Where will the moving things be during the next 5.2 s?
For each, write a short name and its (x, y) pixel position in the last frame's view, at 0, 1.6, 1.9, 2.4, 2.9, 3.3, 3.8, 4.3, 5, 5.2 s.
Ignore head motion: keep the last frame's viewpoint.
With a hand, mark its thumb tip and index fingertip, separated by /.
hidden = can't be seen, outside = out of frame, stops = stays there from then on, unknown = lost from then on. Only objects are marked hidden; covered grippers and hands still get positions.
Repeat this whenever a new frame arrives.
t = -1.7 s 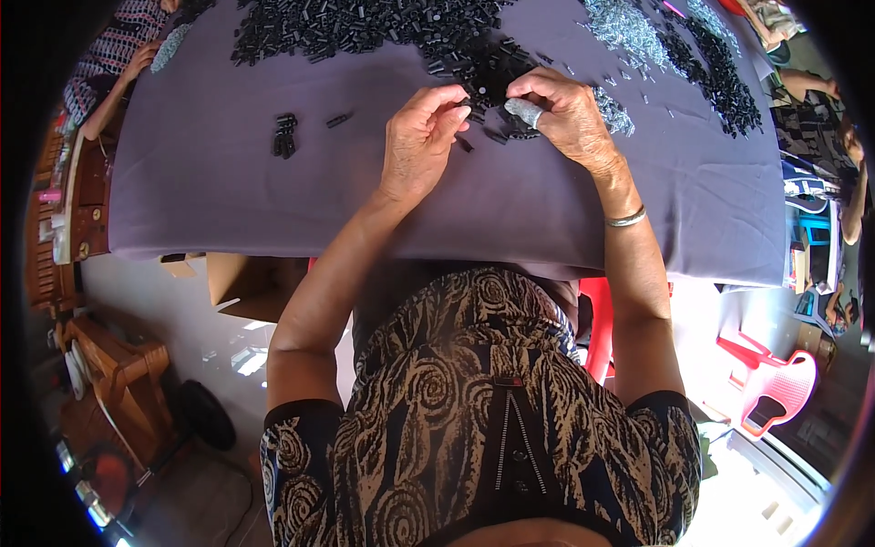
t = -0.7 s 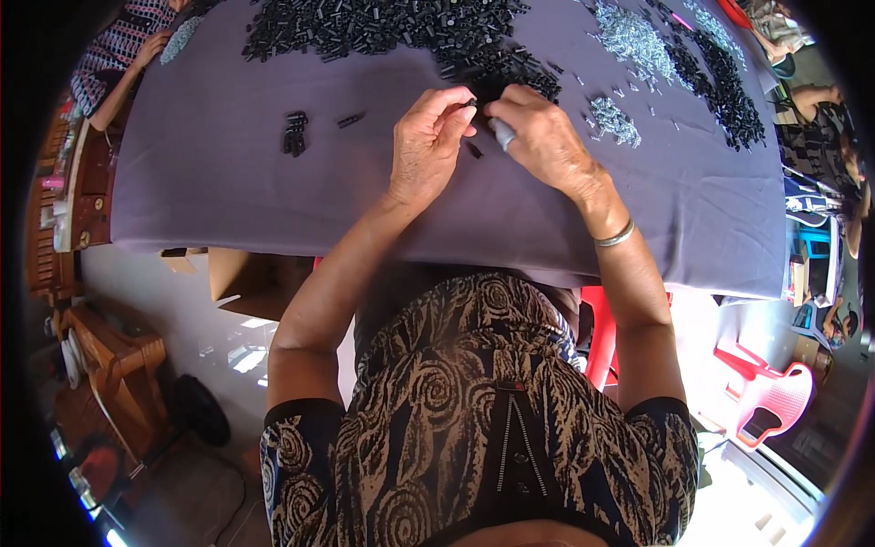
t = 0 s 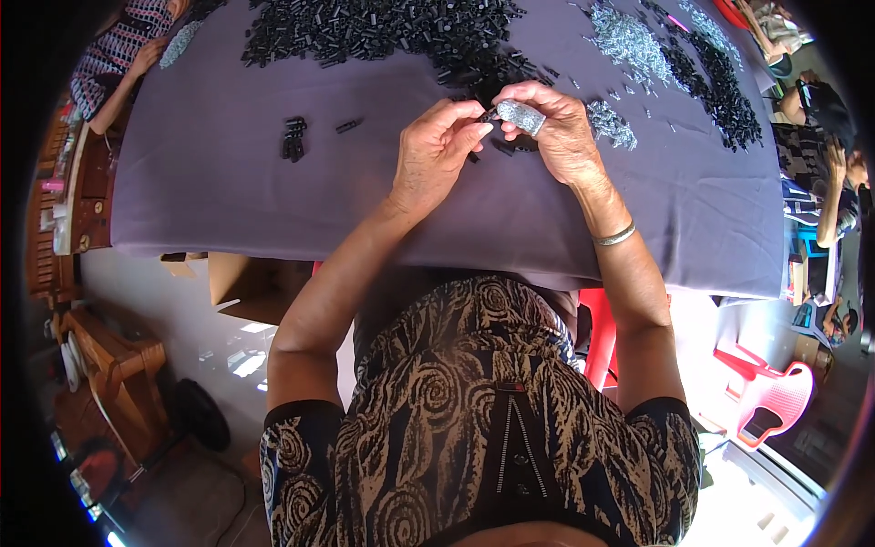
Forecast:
right hand: (506, 112)/(500, 100) (499, 114)/(490, 98) (512, 106)/(498, 88) (510, 115)/(494, 99) (500, 112)/(492, 102) (507, 119)/(494, 108) (502, 118)/(494, 107) (492, 110)/(485, 107) (495, 108)/(490, 111) (514, 92)/(498, 113)

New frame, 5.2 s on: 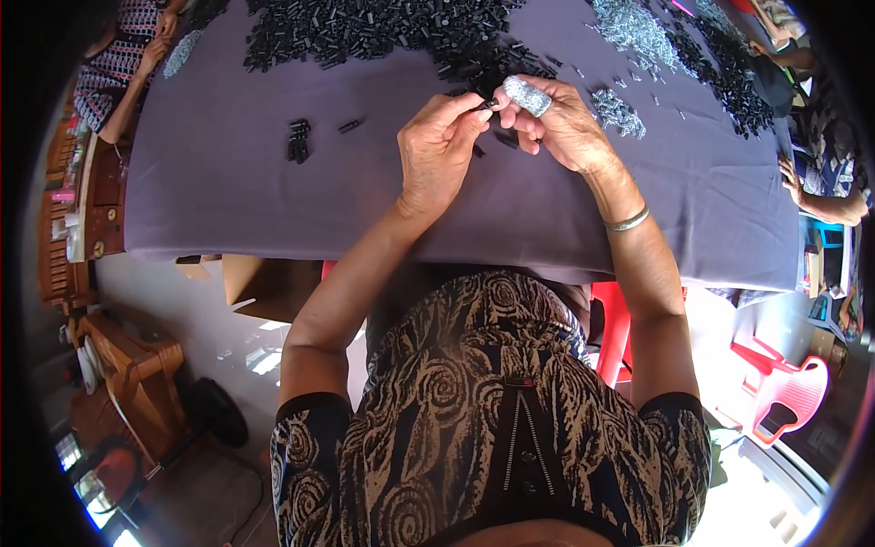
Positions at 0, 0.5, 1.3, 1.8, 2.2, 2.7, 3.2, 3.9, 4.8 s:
small black plastic tube: hidden hidden hidden hidden hidden hidden hidden (518, 107) (474, 121)
left hand: (482, 116)/(480, 101) (489, 117)/(486, 101) (571, 127)/(571, 105) (588, 108)/(583, 93) (470, 131)/(458, 117) (348, 127)/(341, 119) (344, 118)/(342, 99) (525, 127)/(519, 103) (476, 130)/(479, 116)
right hand: (516, 83)/(501, 106) (539, 78)/(498, 126) (536, 100)/(518, 133) (567, 90)/(540, 120) (505, 105)/(518, 150) (581, 55)/(579, 59) (547, 144)/(548, 133) (525, 117)/(527, 104) (591, 70)/(589, 65)

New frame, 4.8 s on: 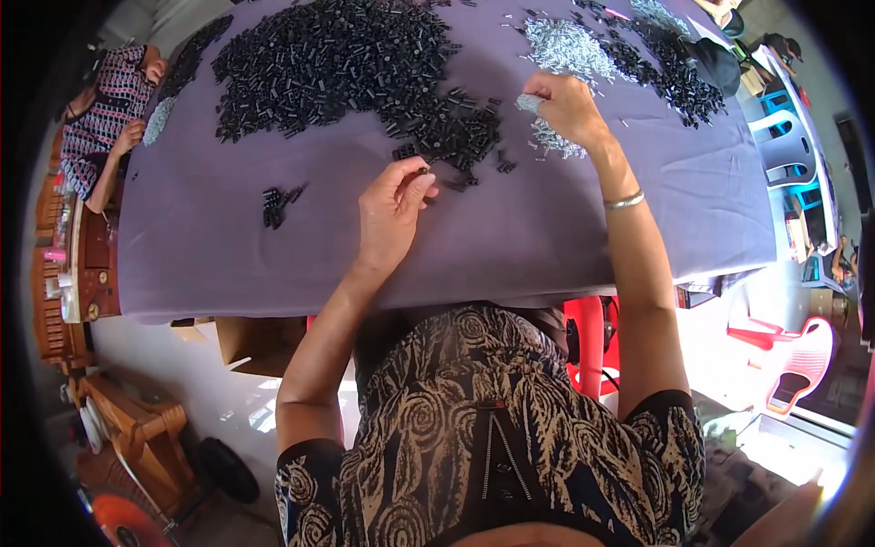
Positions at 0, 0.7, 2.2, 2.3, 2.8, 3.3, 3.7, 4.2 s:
right hand: (529, 101)/(528, 96) (450, 148)/(447, 143) (544, 65)/(524, 48) (543, 65)/(527, 52) (564, 90)/(539, 80) (480, 92)/(477, 87) (487, 95)/(475, 90) (487, 93)/(483, 86)

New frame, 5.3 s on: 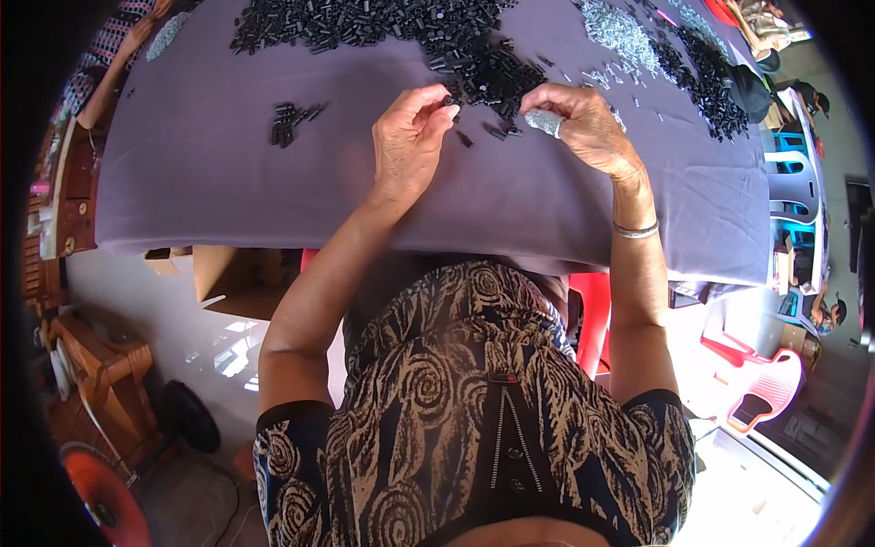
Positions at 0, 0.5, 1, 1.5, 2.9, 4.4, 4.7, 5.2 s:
small black plastic tube: (450, 100) (450, 101) (472, 113) (476, 116) (493, 114) hidden hidden hidden
left hand: (452, 109)/(447, 91) (450, 112)/(447, 94) (475, 125)/(473, 107) (476, 128)/(474, 109) (496, 128)/(493, 108) (479, 138)/(472, 116) (376, 120)/(373, 105) (378, 119)/(372, 100)
right hand: (542, 121)/(528, 113) (472, 147)/(477, 133) (499, 106)/(497, 101) (492, 104)/(485, 102) (505, 93)/(485, 127) (472, 108)/(461, 148) (529, 95)/(518, 79) (549, 104)/(544, 96)

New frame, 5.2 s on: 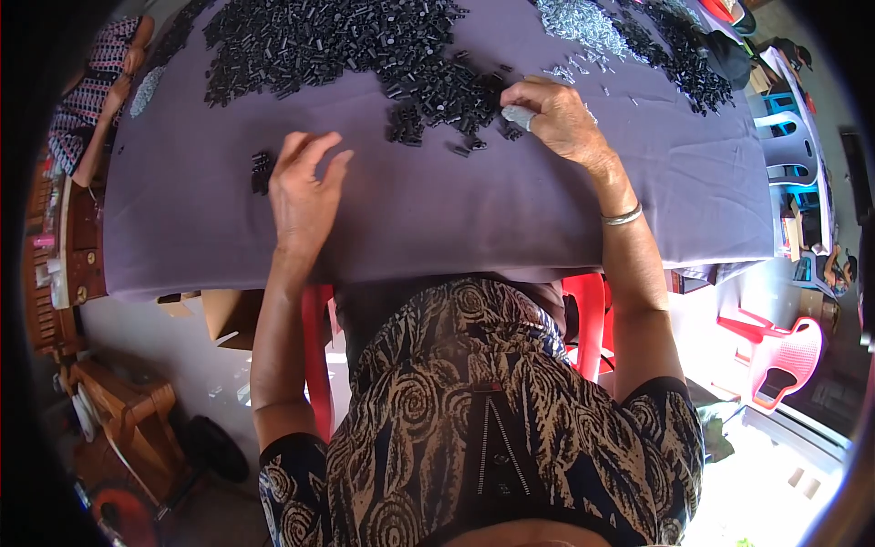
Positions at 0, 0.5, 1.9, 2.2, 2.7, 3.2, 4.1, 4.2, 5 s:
small black plastic tube: hidden hidden (455, 131) (439, 116) (447, 128) (446, 121) (454, 125) (440, 118) (440, 118)
left hand: (345, 155)/(336, 137) (455, 140)/(460, 122) (460, 142)/(456, 120) (438, 124)/(444, 106) (447, 133)/(447, 116) (445, 128)/(446, 112) (454, 134)/(455, 117) (439, 125)/(441, 108) (440, 127)/(443, 110)
right hand: (514, 109)/(508, 102) (513, 117)/(502, 105) (466, 141)/(469, 127) (486, 117)/(491, 108) (539, 78)/(540, 69) (480, 99)/(477, 94) (470, 102)/(466, 108) (499, 75)/(493, 83) (527, 122)/(520, 118)

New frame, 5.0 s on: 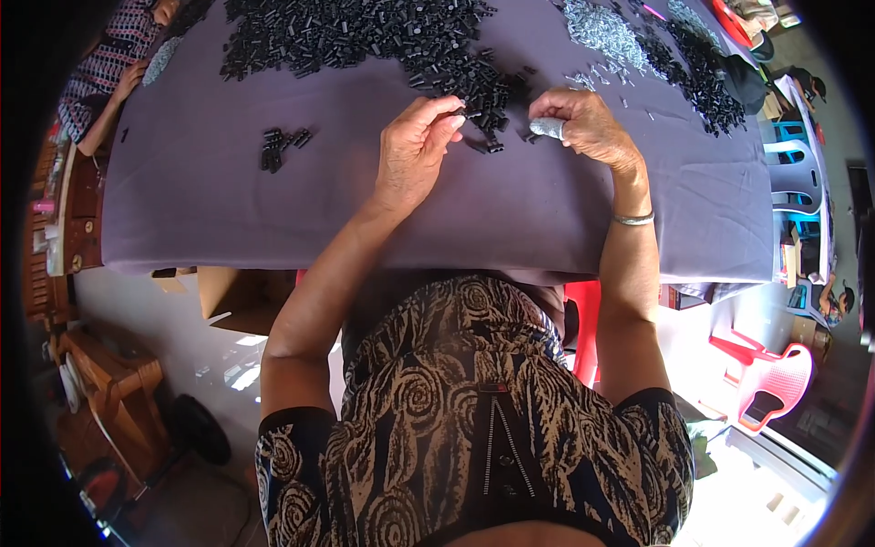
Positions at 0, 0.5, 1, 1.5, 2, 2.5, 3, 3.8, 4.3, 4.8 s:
small black plastic tube: (459, 112) (466, 116) (471, 117) (466, 117) (470, 112) (479, 111) (476, 121) (472, 138) (357, 167) (275, 199)
left hand: (459, 121)/(463, 104) (465, 127)/(470, 113) (469, 128)/(474, 112) (469, 129)/(473, 116) (467, 123)/(470, 110) (473, 124)/(477, 111) (498, 141)/(505, 125) (482, 148)/(482, 132) (291, 155)/(280, 139) (441, 165)/(447, 146)
right hand: (544, 125)/(537, 120) (526, 115)/(520, 109) (491, 114)/(485, 104) (476, 109)/(475, 108) (488, 93)/(476, 99) (506, 91)/(478, 141) (483, 122)/(463, 155) (490, 101)/(467, 152) (604, 51)/(580, 96) (588, 51)/(572, 94)

